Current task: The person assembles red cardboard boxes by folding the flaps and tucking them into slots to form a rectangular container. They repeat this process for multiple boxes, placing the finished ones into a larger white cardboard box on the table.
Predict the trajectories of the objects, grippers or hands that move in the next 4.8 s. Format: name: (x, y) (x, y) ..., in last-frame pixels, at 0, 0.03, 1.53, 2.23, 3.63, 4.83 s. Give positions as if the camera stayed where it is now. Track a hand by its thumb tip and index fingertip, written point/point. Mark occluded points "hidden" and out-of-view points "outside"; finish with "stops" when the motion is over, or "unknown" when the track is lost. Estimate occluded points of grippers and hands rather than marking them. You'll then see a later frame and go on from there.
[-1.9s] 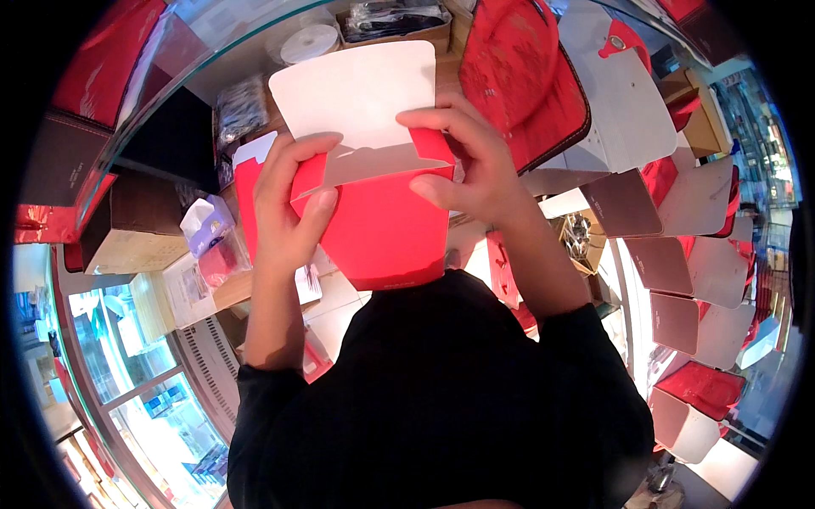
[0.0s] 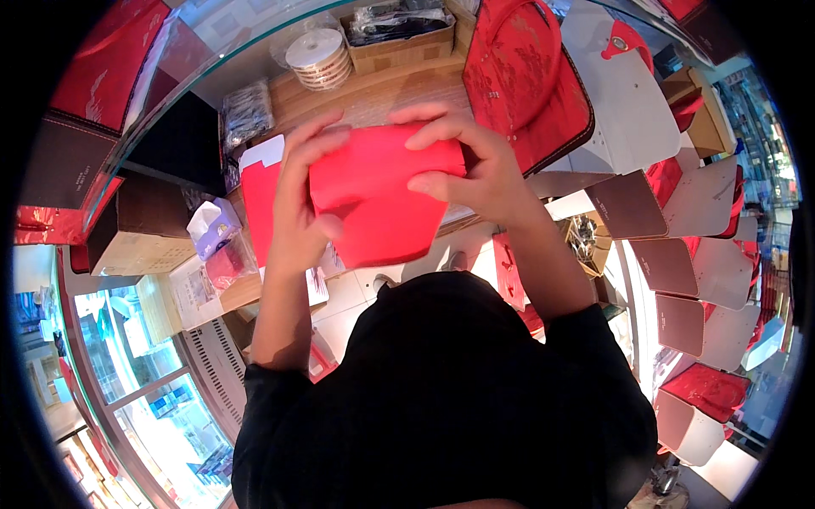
red cardboard box: (382, 193) (381, 186) (390, 145) (392, 153) (392, 159) (404, 196)
left hand: (373, 207)/(342, 139) (376, 199)/(342, 133) (400, 207)/(349, 106) (405, 215)/(361, 114) (412, 212)/(367, 122) (377, 170)/(373, 141)
right hand: (416, 192)/(410, 151) (415, 190)/(408, 149) (410, 126)/(400, 82) (411, 136)/(410, 78) (399, 179)/(392, 102) (430, 169)/(414, 139)

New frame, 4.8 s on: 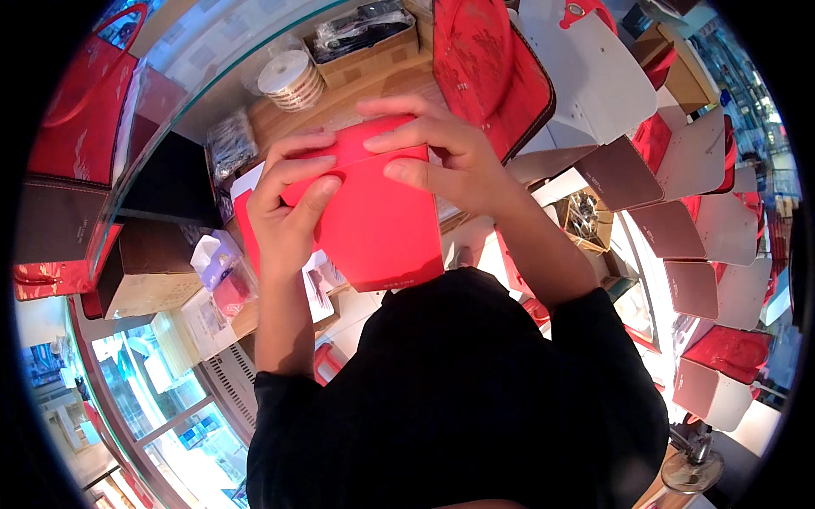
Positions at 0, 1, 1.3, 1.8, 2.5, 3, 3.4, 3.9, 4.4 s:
red cardboard box: (372, 206) (398, 159) (446, 146) (698, 157) (504, 68) (497, 72) (500, 83) (491, 99) (476, 76)
large white-lined gift box with red handles: (537, 95) (537, 95) (537, 95) (537, 95) (539, 102) (540, 93) (544, 96) (552, 93) (507, 90)
left hand: (343, 185)/(334, 158) (328, 255)/(259, 152) (380, 186)/(323, 126) (631, 228)/(684, 169) (475, 113)/(504, 88) (450, 114)/(484, 83) (446, 110)/(483, 80) (457, 102)/(464, 54) (447, 155)/(449, 155)
right hand: (392, 175)/(371, 150) (503, 225)/(470, 131) (567, 223)/(585, 152) (684, 207)/(726, 185) (472, 27)/(498, 16) (478, 69)/(487, 43) (476, 77)/(475, 57) (475, 105)/(467, 77) (461, 79)/(454, 55)

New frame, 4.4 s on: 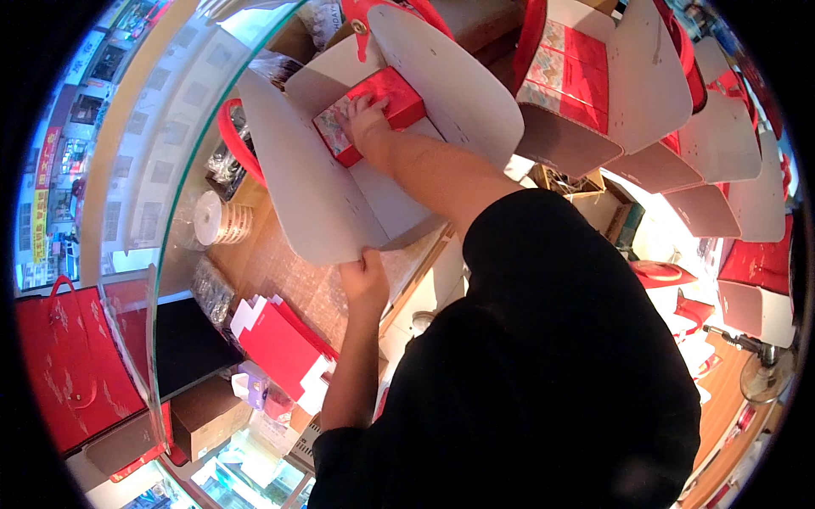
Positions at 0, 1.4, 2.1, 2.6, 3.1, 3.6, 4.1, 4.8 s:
red cardboard box: (369, 116) hidden hidden hidden hidden hidden hidden (307, 209)
red cardboard box: (283, 347) (283, 347) (272, 348) (276, 334) (263, 338) (259, 357) (277, 372) (268, 341)
left hand: (366, 245)/(370, 240) (304, 369)/(284, 370) (276, 377)/(251, 375) (261, 356)/(250, 353) (253, 366)/(256, 357) (253, 380)/(252, 358) (221, 394)/(238, 365) (277, 371)/(263, 347)
right hand: (356, 129)/(337, 109) (343, 337)/(337, 314) (304, 320)/(306, 316) (309, 289)/(296, 269) (327, 348)/(256, 338) (307, 341)/(250, 353) (328, 352)/(278, 382) (269, 328)/(273, 259)

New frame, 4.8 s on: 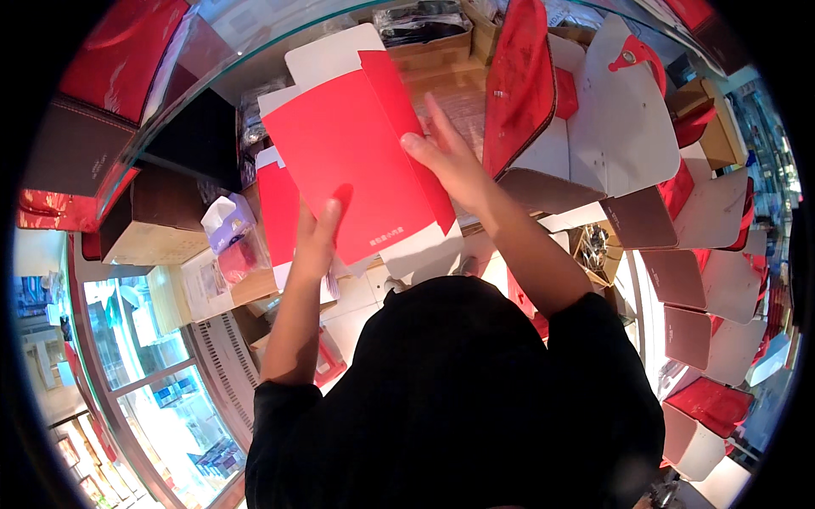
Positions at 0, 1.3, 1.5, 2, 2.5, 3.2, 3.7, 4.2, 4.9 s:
red cardboard box: (359, 159) (388, 181) (389, 184) (388, 189) (393, 204) (391, 211) (388, 201) (401, 197) (395, 141)
left hand: (333, 196)/(323, 170) (337, 189)/(329, 150) (329, 195)/(332, 154) (352, 211)/(290, 142) (345, 205)/(326, 156) (345, 201)/(321, 163) (358, 206)/(343, 164) (384, 198)/(358, 137) (418, 195)/(363, 98)
right hand: (401, 139)/(425, 103) (409, 181)/(424, 120) (409, 193)/(424, 126) (416, 210)/(453, 96) (422, 216)/(436, 134) (426, 196)/(431, 141) (427, 201)/(428, 158) (429, 200)/(411, 141) (420, 139)/(422, 76)

